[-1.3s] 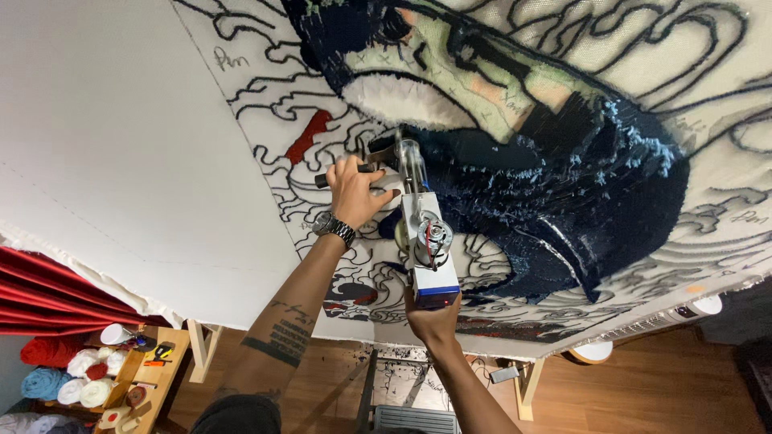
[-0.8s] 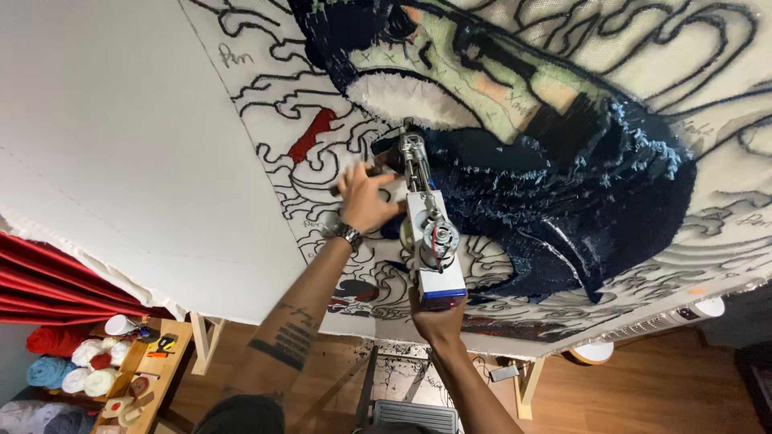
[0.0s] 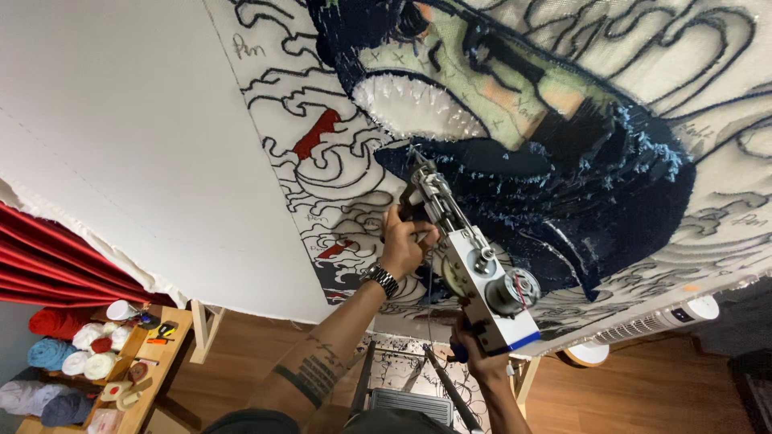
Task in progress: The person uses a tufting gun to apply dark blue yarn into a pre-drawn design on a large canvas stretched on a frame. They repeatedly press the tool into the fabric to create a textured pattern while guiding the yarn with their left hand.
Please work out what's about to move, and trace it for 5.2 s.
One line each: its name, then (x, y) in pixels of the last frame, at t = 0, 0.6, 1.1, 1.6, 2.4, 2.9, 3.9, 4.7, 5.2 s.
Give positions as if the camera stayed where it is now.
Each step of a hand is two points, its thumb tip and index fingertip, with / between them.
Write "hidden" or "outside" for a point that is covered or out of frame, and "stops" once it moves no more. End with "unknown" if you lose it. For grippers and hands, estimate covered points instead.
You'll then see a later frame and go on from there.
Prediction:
white and blue tufting gun: (470, 259) (466, 243) (463, 242) (455, 223) (442, 217) (448, 214) (487, 246) (482, 242) (482, 239)
left hand: (437, 231)/(435, 229) (435, 224)/(434, 223) (433, 226)/(433, 217) (426, 201)/(411, 193) (416, 196)/(402, 177) (417, 198)/(404, 179) (457, 216)/(438, 223) (444, 226)/(436, 225) (448, 228)/(439, 227)
right hand: (458, 333)/(465, 318) (455, 316)/(460, 307) (453, 318)/(466, 301) (451, 295)/(456, 280) (434, 287)/(443, 273) (435, 285)/(441, 276) (471, 317)/(481, 298) (465, 315)/(469, 317) (470, 315)/(474, 314)

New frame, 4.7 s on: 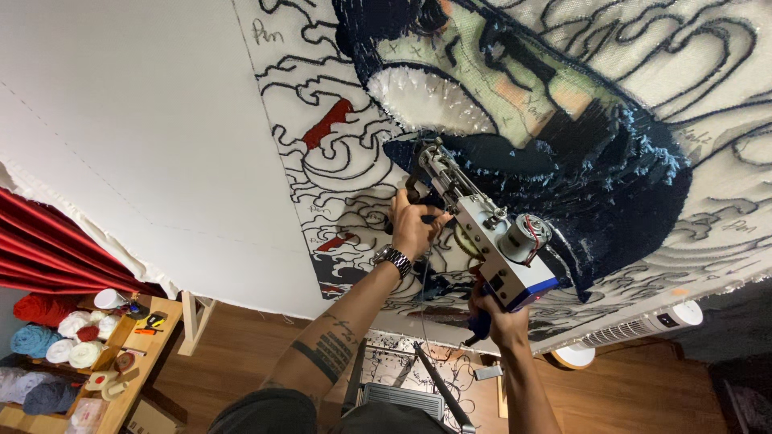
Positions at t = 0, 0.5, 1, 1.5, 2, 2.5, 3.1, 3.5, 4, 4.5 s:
white and blue tufting gun: (486, 231) (487, 229) (486, 226) (483, 223) (437, 208) (433, 205) (426, 204) (429, 203) (450, 219) (466, 247)
left hand: (449, 217)/(440, 216) (452, 219)/(443, 218) (453, 217)/(444, 216) (453, 215)/(445, 213) (411, 191)/(411, 182) (410, 181)/(403, 171) (409, 172)/(399, 158) (411, 168)/(401, 154) (431, 187)/(430, 179) (430, 220)/(441, 211)
right hand: (469, 299)/(473, 302) (475, 299)/(479, 298) (481, 294)/(478, 276) (483, 292)/(477, 277) (424, 281)/(436, 277) (425, 266)/(421, 257) (395, 270)/(412, 264) (400, 270)/(413, 263) (427, 274)/(438, 262) (447, 305)/(457, 301)

